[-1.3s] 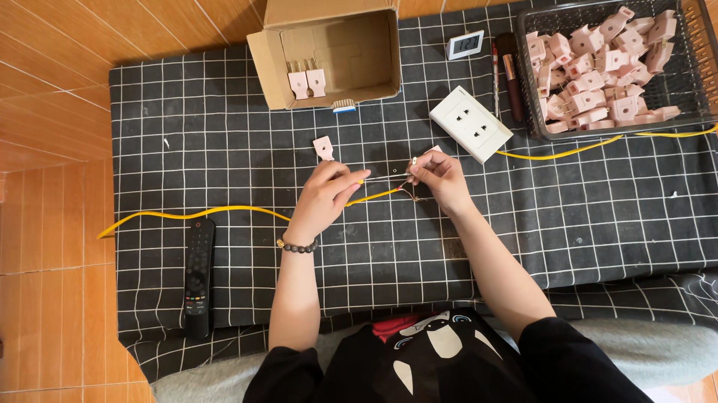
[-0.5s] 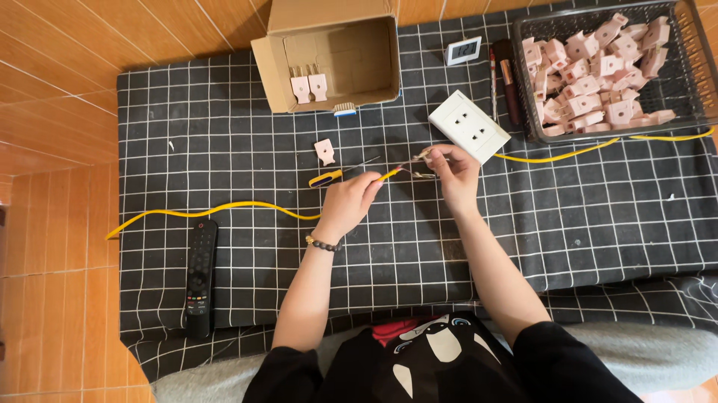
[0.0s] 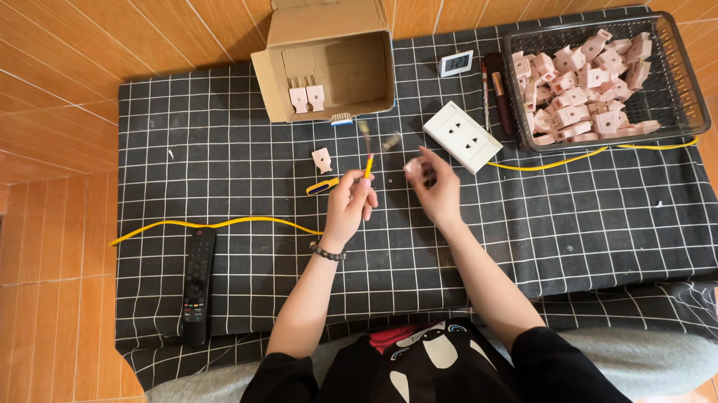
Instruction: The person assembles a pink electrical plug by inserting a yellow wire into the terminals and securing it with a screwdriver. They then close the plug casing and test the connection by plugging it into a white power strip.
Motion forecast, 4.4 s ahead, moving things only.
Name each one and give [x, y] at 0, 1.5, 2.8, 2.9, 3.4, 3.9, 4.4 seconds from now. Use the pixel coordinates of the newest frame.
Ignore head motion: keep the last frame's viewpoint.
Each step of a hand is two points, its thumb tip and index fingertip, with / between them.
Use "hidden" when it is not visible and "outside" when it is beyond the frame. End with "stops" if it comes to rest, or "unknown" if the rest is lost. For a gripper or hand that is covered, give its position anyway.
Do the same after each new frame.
pink plug body: [413, 168] [410, 172] [385, 211] [385, 211] [385, 214] [397, 183] [410, 173]
yellow cable: [269, 219] [268, 223] [264, 237] [265, 237] [264, 237] [265, 230] [270, 221]
left hand: [366, 181]/[372, 178] [397, 206]/[394, 205] [370, 200]/[381, 203] [370, 201]/[381, 203] [372, 201]/[380, 203] [381, 191]/[377, 184] [397, 205]/[391, 209]
right hand: [407, 173]/[420, 148] [402, 173]/[401, 161] [379, 221]/[368, 206] [379, 220]/[368, 204] [376, 216]/[365, 210] [395, 180]/[384, 174] [412, 165]/[400, 157]

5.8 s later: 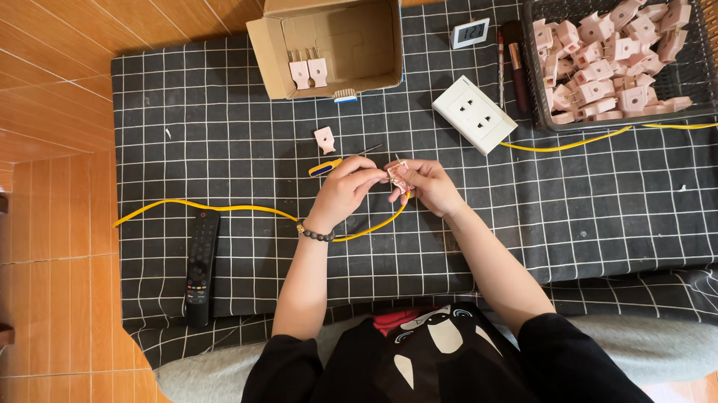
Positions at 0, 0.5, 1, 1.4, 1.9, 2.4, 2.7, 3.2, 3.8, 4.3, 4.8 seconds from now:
pink plug body: [398, 176] [394, 189] [408, 166] [417, 157] [402, 168] [402, 170] [406, 168] [404, 168] [407, 164] [392, 171] [395, 172]
pink plug cover: [324, 139] [324, 139] [324, 139] [324, 139] [326, 139] [337, 138] [400, 169] [399, 169] [404, 164] [392, 175] [394, 174]
left hand: [378, 176]/[385, 174] [375, 177]/[384, 179] [365, 166]/[370, 160] [381, 169]/[385, 162] [330, 147]/[329, 130] [344, 152]/[337, 137] [400, 187]/[401, 169] [397, 183]/[400, 168] [400, 183]/[405, 169] [395, 173]/[404, 153] [391, 162]/[402, 155]
right hand: [397, 167]/[384, 164] [387, 184]/[376, 187] [403, 156]/[391, 158] [414, 147]/[402, 144] [398, 161]/[388, 157] [398, 164]/[393, 150] [400, 159]/[393, 148] [397, 174]/[388, 147] [393, 173]/[388, 154] [384, 185]/[379, 167] [383, 179]/[376, 169]

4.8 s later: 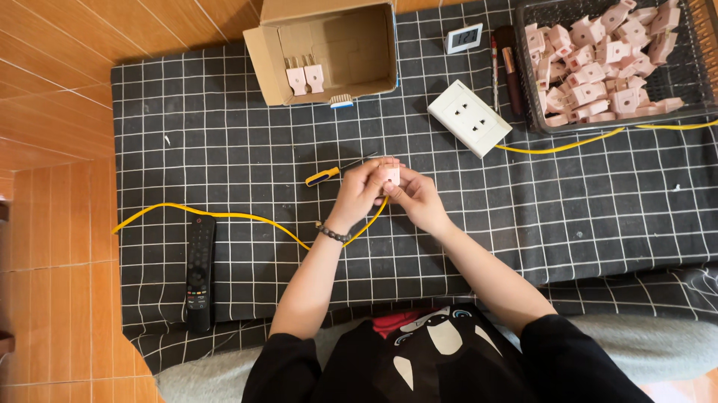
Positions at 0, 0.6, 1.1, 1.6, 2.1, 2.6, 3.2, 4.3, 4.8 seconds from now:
pink plug body: [392, 175] [412, 210] [407, 195] [397, 169] [398, 171] [412, 165] [396, 171] [380, 161] [409, 143]
pink plug cover: [390, 177] [412, 211] [407, 196] [397, 170] [398, 174] [412, 166] [396, 172] [380, 162] [409, 144]
yellow cable: [265, 219] [266, 220] [265, 220] [267, 217] [265, 216] [264, 211] [264, 217] [257, 217] [263, 205]
small screw: hidden hidden [380, 171] [396, 172] [404, 169] [413, 167] [397, 173] [382, 163] [408, 144]
left hand: [387, 165]/[398, 158] [376, 173]/[373, 166] [378, 174]/[378, 168] [391, 172]/[394, 169] [395, 169]/[386, 153] [390, 168]/[395, 160] [384, 161]/[370, 151] [378, 162]/[361, 148] [327, 176]/[329, 153]
right hand: [379, 182]/[373, 172] [406, 213]/[404, 209] [405, 200]/[399, 193] [389, 174]/[391, 163] [390, 178]/[394, 162] [406, 169]/[407, 159] [390, 176]/[393, 160] [374, 165]/[373, 156] [404, 148]/[402, 143]

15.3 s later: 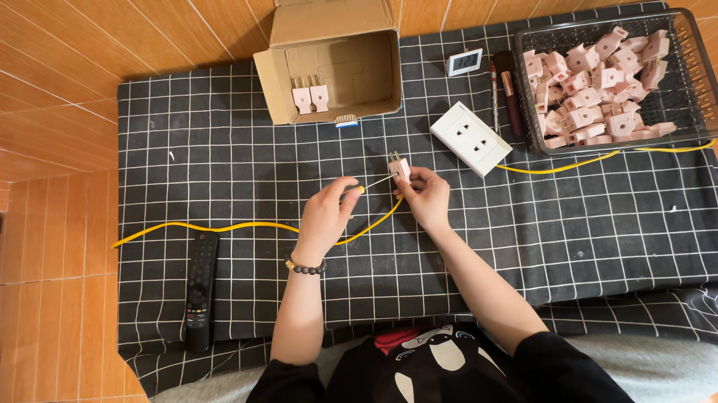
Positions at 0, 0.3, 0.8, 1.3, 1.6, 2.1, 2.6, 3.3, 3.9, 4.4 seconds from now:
yellow and blue screwdriver: [363, 188] [361, 190] [363, 185] [362, 185] [363, 185] [363, 184] [362, 185] [357, 181] [321, 177] [321, 177]
pink plug body: [399, 170] [399, 171] [399, 171] [401, 170] [401, 170] [400, 170] [401, 170] [402, 168] [411, 166] [414, 166]
pink plug cover: [397, 171] [397, 172] [397, 172] [399, 171] [398, 172] [397, 172] [398, 172] [399, 169] [410, 167] [414, 165]
yellow cable: [265, 224] [265, 224] [265, 224] [267, 223] [265, 223] [266, 224] [264, 223] [267, 222] [271, 222] [249, 191]
left hand: [356, 192]/[356, 183] [351, 190]/[353, 176] [356, 189]/[361, 176] [356, 188]/[359, 172] [355, 187]/[360, 172] [358, 189]/[364, 171] [351, 184]/[358, 166] [346, 187]/[358, 167] [357, 179]/[362, 167] [396, 192]/[386, 170]
right hand: [395, 176]/[401, 167] [395, 177]/[401, 168] [395, 177]/[402, 168] [396, 175]/[402, 167] [397, 175]/[402, 167] [394, 176]/[401, 167] [395, 176]/[402, 166] [396, 173]/[403, 164] [408, 162]/[406, 154] [413, 163]/[410, 151]

